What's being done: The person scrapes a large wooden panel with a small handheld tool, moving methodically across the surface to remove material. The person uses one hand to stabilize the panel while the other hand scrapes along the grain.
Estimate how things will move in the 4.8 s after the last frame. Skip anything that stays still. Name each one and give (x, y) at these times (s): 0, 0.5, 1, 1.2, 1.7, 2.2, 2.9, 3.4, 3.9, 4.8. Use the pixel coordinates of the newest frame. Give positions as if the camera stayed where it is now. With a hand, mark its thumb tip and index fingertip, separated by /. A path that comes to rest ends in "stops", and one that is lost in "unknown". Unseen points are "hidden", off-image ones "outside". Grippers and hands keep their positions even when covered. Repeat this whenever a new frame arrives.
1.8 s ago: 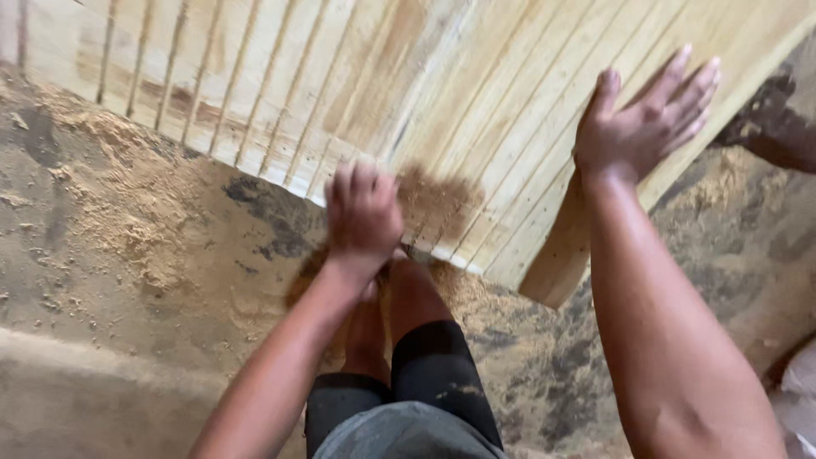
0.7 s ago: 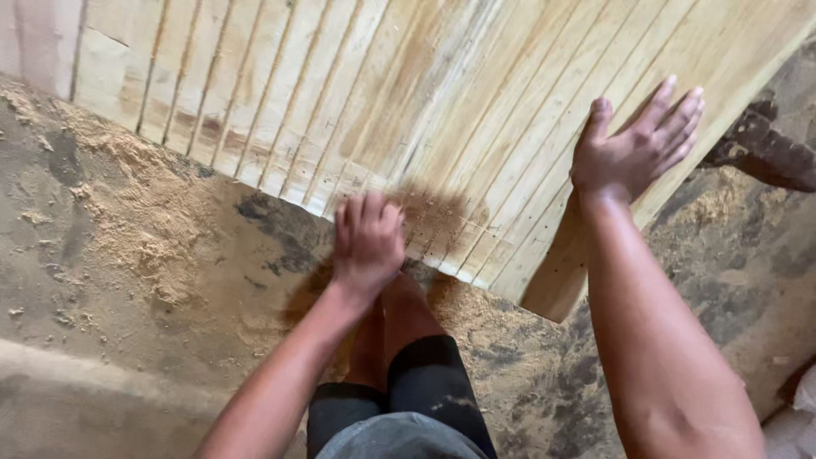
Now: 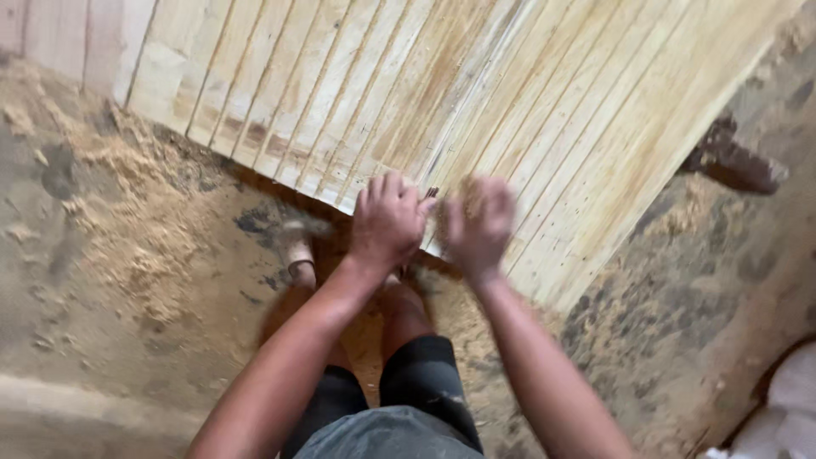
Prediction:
small dark scraping tool: (431, 194) (453, 197) (451, 202) (464, 186) (449, 200) (460, 176) (459, 176) (488, 140) (529, 91) (524, 99)
left hand: (431, 197)/(409, 199) outside outside outside outside outside outside outside outside outside
right hand: (450, 198)/(474, 182) (441, 217)/(460, 195) (442, 210)/(461, 194) (438, 209)/(458, 193) (444, 205)/(454, 190) (442, 197)/(454, 185) (444, 188)/(455, 178) (486, 152)/(495, 143) (516, 112)/(535, 97) (524, 110)/(534, 100)

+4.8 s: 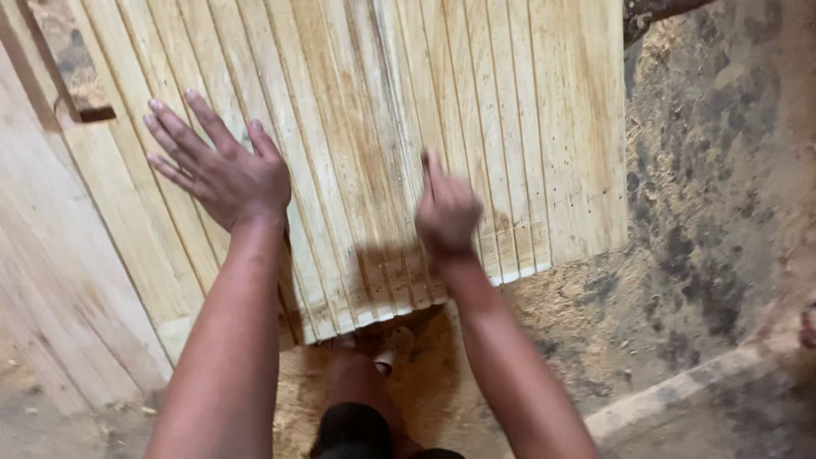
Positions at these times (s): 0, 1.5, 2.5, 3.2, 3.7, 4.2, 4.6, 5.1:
small dark scraping tool: (425, 161) (431, 187) (424, 150) (425, 102) (423, 97) (427, 115) (442, 138) (441, 145)
left hand: (250, 126)/(180, 95) (251, 121)/(177, 88) (255, 124)/(182, 89) (261, 121)/(190, 82) (251, 120)/(182, 81) (364, 35)/outside (393, 27)/outside (378, 12)/outside
right hand: (432, 168)/(432, 154) (438, 192)/(440, 180) (431, 162)/(432, 142) (423, 104)/(434, 104) (425, 108)/(428, 110) (431, 123)/(434, 120) (447, 141)/(449, 140) (428, 81)/(427, 74)

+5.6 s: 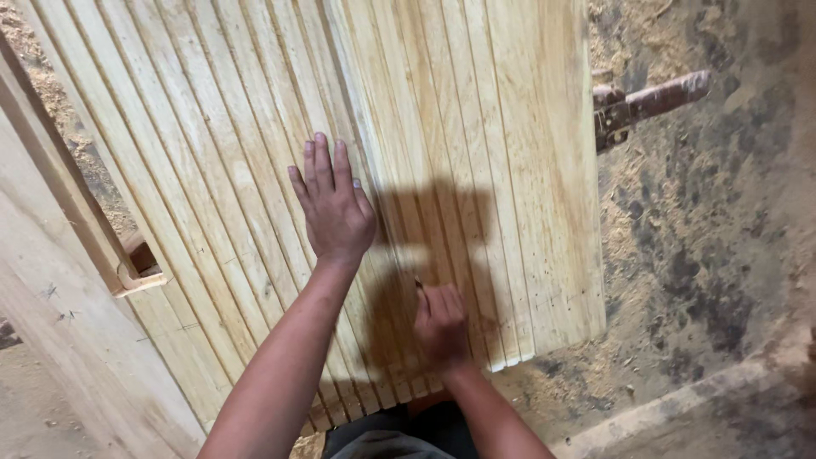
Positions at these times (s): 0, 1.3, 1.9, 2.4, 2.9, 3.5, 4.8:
small dark scraping tool: (418, 284) (362, 94) (372, 145) (363, 93) (372, 134) (376, 137) (383, 159)
right hand: (419, 286)/(421, 286) (372, 114)/(375, 121) (370, 132)/(372, 138) (373, 118)/(378, 127) (373, 118)/(377, 125) (375, 118)/(383, 129) (383, 161)/(381, 143)

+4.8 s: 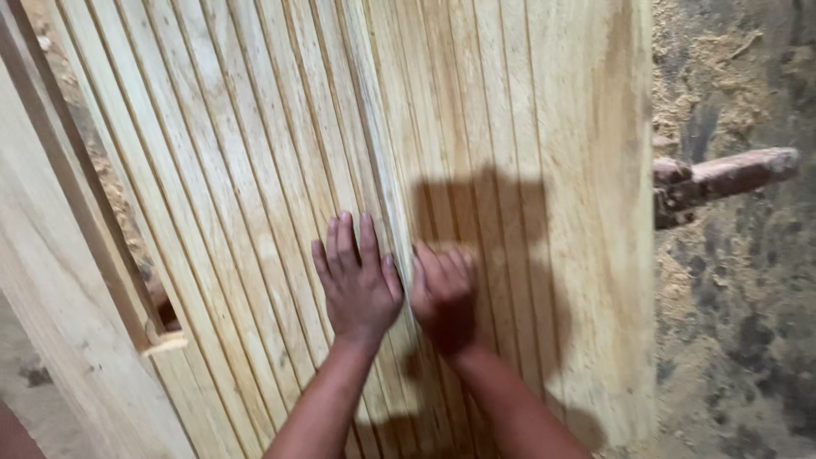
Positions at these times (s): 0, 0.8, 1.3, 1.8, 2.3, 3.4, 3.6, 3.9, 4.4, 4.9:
small dark scraping tool: (416, 250) (401, 200) (404, 230) (390, 188) (387, 164) (378, 73) (376, 56) (384, 157) (392, 137) (394, 136)
left hand: (387, 255)/(361, 214) (383, 254)/(360, 216) (385, 265)/(362, 227) (387, 266)/(363, 231) (381, 257)/(357, 219) (389, 260)/(365, 223) (389, 258)/(364, 222) (387, 258)/(364, 223) (393, 263)/(369, 229) (392, 264)/(371, 228)
right hand: (415, 251)/(414, 234) (406, 206)/(405, 196) (409, 233)/(408, 230) (390, 183)/(392, 177) (392, 163)/(386, 157) (381, 59)/(374, 59) (382, 61)/(376, 65) (385, 158)/(384, 162) (397, 136)/(390, 155) (395, 139)/(395, 144)

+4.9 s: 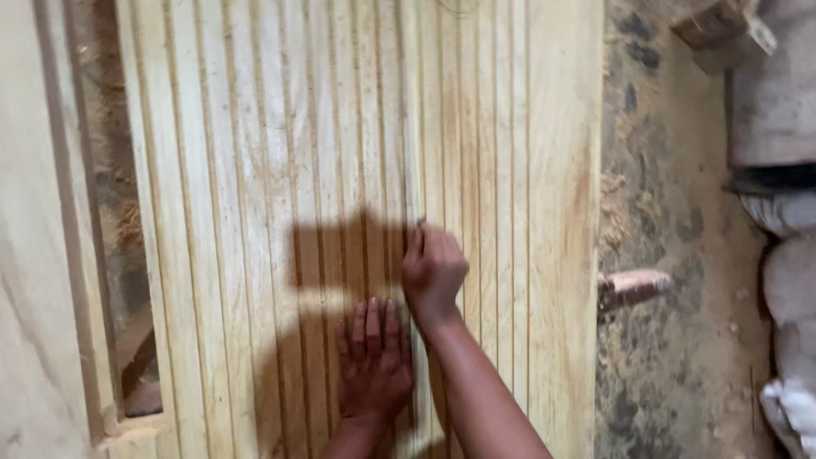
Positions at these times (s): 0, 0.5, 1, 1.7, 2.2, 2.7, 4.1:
small dark scraping tool: (421, 224) (420, 246) (417, 244) (431, 321) (424, 275) outside (461, 449)
left hand: (406, 341)/(390, 306) (406, 343)/(388, 309) (406, 342)/(388, 308) (409, 346)/(391, 309) (412, 362)/(393, 323) (420, 368)/(404, 329) (418, 420)/(400, 383)
right hand: (423, 227)/(419, 230) (421, 254)/(415, 259) (417, 248)/(409, 253) (434, 325)/(431, 324) (430, 289)/(431, 282) outside (467, 458)/(466, 454)

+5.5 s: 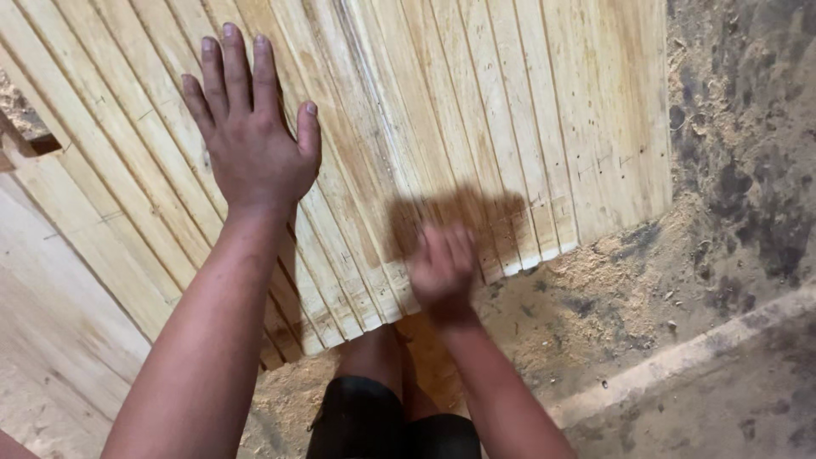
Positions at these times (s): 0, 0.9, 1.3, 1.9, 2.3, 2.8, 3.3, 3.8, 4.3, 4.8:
small dark scraping tool: (421, 227) (410, 225) (358, 84) (363, 118) (350, 71) outside hidden hidden hidden hidden
left hand: (306, 107)/(255, 41) (297, 96)/(241, 20) (298, 102)/(242, 27) (291, 95)/(233, 14) (290, 94)/(231, 12) (292, 95)/(236, 12) (292, 94)/(233, 7) (296, 97)/(236, 12) (300, 92)/(242, 8) (304, 93)/(247, 12)
right hand: (426, 231)/(424, 225) (413, 227)/(412, 223) (360, 92)/(356, 90) (371, 119)/(369, 106) (357, 73)/(352, 63) outside outside outside outside (408, 172)/(399, 153)

